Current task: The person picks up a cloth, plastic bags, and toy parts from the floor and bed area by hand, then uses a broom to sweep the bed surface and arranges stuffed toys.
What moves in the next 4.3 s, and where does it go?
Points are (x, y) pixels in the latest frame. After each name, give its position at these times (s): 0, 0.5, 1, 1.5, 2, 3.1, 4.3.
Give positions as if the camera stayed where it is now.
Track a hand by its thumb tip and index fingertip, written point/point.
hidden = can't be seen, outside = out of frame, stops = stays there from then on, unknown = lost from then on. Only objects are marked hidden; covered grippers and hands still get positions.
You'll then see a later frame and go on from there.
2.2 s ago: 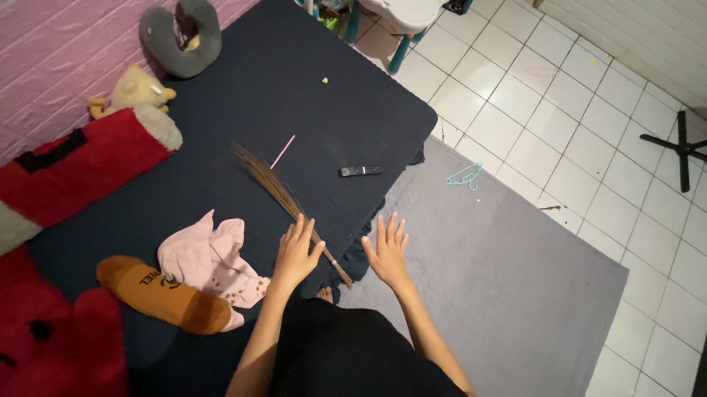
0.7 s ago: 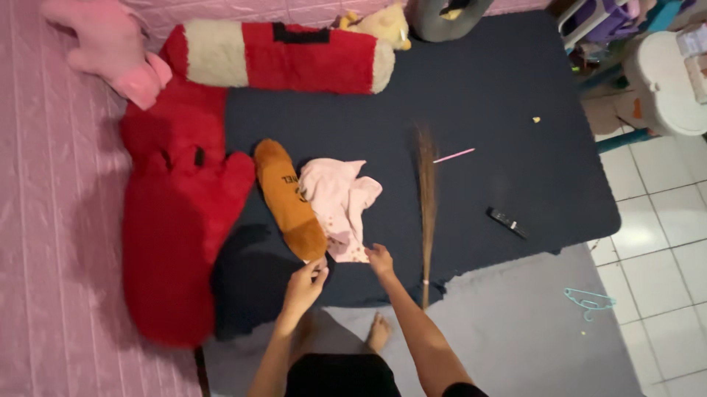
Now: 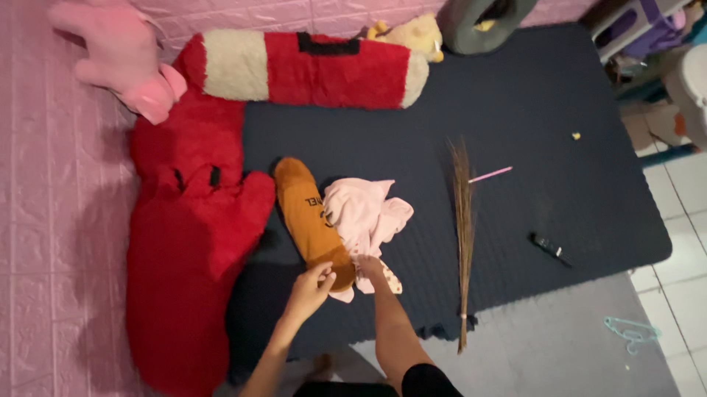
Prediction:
pink cloth garment: (365, 221) (420, 230) (515, 268) (478, 314) (567, 266) (588, 210) outside
black remote control: (550, 249) (550, 249) (550, 249) (550, 249) (550, 249) (553, 244) outside
left hand: (334, 274)/(330, 263) (353, 266)/(340, 236) (470, 293)/(463, 254) (542, 285)/(540, 286) (588, 277)/(591, 246) (594, 222)/(578, 199) outside
right hand: (354, 248)/(353, 257) (508, 239)/(478, 222) (668, 316)/(646, 281) (500, 345)/(511, 317) (614, 288)/(588, 268) (565, 235)/(562, 233) outside

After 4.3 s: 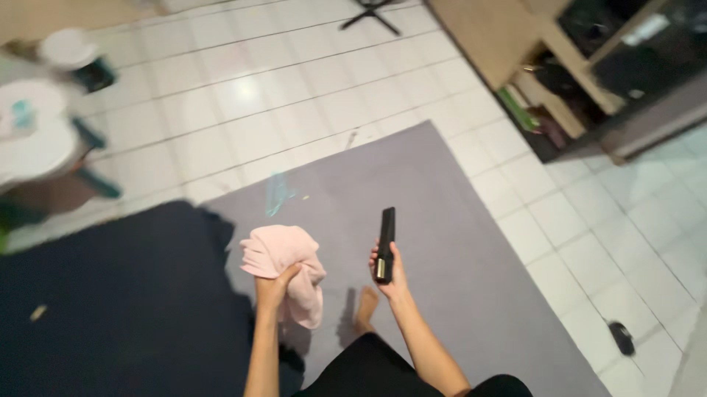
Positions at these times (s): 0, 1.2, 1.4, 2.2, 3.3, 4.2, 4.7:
pink cloth garment: (285, 262) (499, 31) (511, 8) outside outside outside outside
black remote control: (386, 245) (544, 66) (564, 41) outside outside hidden hidden
left hand: (299, 259)/(281, 241) (507, 32)/(499, 27) (520, 7)/(510, 3) outside outside outside outside
right hand: (393, 242)/(378, 241) (548, 68)/(546, 67) (570, 45)/(563, 41) outside outside outside outside

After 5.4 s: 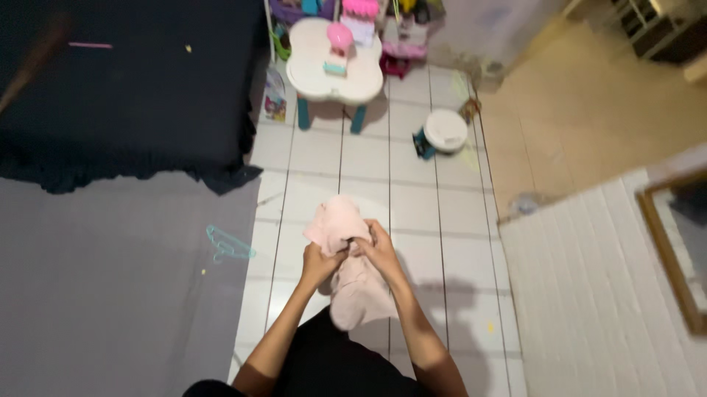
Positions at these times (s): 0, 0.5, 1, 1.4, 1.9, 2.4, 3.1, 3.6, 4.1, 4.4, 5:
pink cloth garment: (348, 254) (291, 134) (227, 67) (170, 45) (150, 44) (157, 63) outside (301, 19) (431, 38) (487, 45) (626, 59)
small yellow scrap: (188, 47) (188, 47) (188, 47) (188, 47) (188, 47) (191, 49) hidden hidden (457, 108) (503, 120) hidden
left hand: (347, 253)/(335, 244) (297, 138)/(286, 128) (234, 68)/(217, 70) (178, 45)/(164, 49) (152, 42)/(142, 45) (158, 62)/(154, 65) outside (293, 26)/(299, 23) (422, 37)/(428, 34) (480, 41)/(483, 40) (624, 55)/(623, 56)
right hand: (357, 238)/(357, 225) (343, 131)/(338, 133) (282, 65)/(278, 70) (224, 35)/(225, 39) (190, 51)/(200, 50) (184, 51)/(190, 47) (253, 9)/(253, 13) (354, 60)/(358, 65) (463, 106)/(466, 114) (506, 118)/(510, 125) (621, 132)/(619, 136)

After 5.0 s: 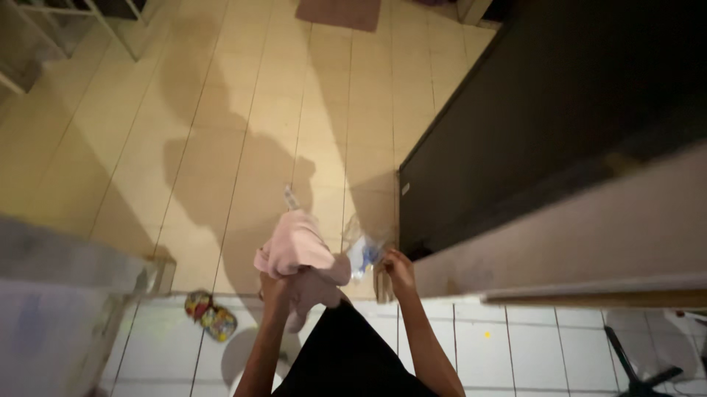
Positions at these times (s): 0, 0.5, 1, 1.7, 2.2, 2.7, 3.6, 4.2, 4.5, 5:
pink cloth garment: (300, 256) (302, 59) outside outside outside outside outside outside outside outside
left hand: (295, 262)/(288, 252) (295, 73)/(276, 66) outside outside outside outside outside outside outside outside
right hand: (384, 251)/(382, 245) (378, 94)/(379, 92) (408, 35)/(409, 38) outside outside outside outside outside outside outside

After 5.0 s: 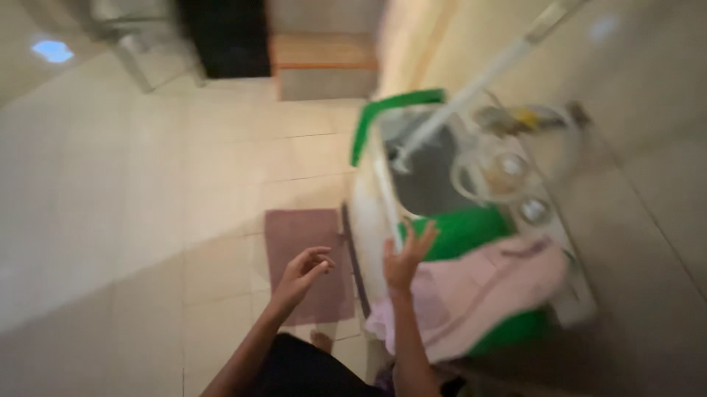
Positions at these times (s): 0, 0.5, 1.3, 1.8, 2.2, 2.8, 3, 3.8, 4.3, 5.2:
left hand: (325, 264)/(329, 251) (165, 305)/(164, 296) outside outside outside outside outside outside outside outside
right hand: (390, 238)/(407, 222) (205, 263)/(198, 249) outside outside outside outside outside outside outside outside

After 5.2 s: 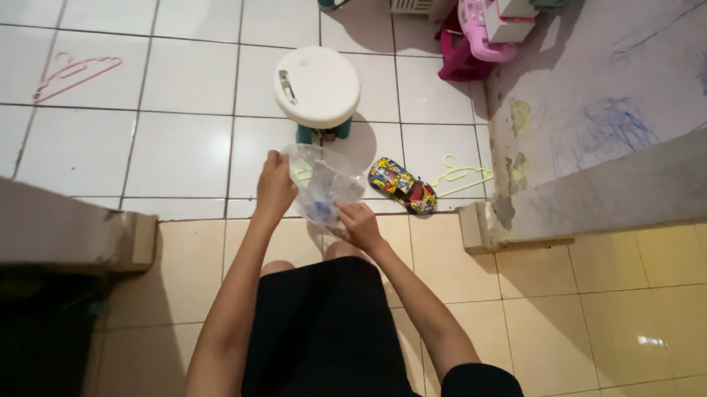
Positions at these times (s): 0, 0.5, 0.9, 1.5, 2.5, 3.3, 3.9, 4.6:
clear plastic bag with blue label: (320, 187) (326, 175) (328, 187) (326, 175) (320, 154) (274, 177) (268, 129) (255, 74)
colorful toy car: (402, 185) (401, 183) (399, 183) (400, 169) (338, 177) (271, 159) (263, 96) (257, 36)
small white stool with teal legs: (317, 87) (317, 87) (317, 87) (317, 87) (317, 87) (317, 87) (334, 75) (361, 27)
left hand: (286, 179)/(288, 159) (325, 165)/(333, 139) (326, 169)/(333, 151) (327, 174)/(319, 125) (328, 194)/(343, 140) (255, 168)/(220, 124) (247, 110)/(207, 64) (245, 52)/(217, 1)
right hand: (330, 229)/(337, 210) (396, 195)/(415, 175) (407, 206)/(419, 176) (435, 176)/(409, 173) (360, 155)/(347, 169) (330, 127)/(329, 138) (347, 93)/(349, 109) (368, 51)/(360, 60)

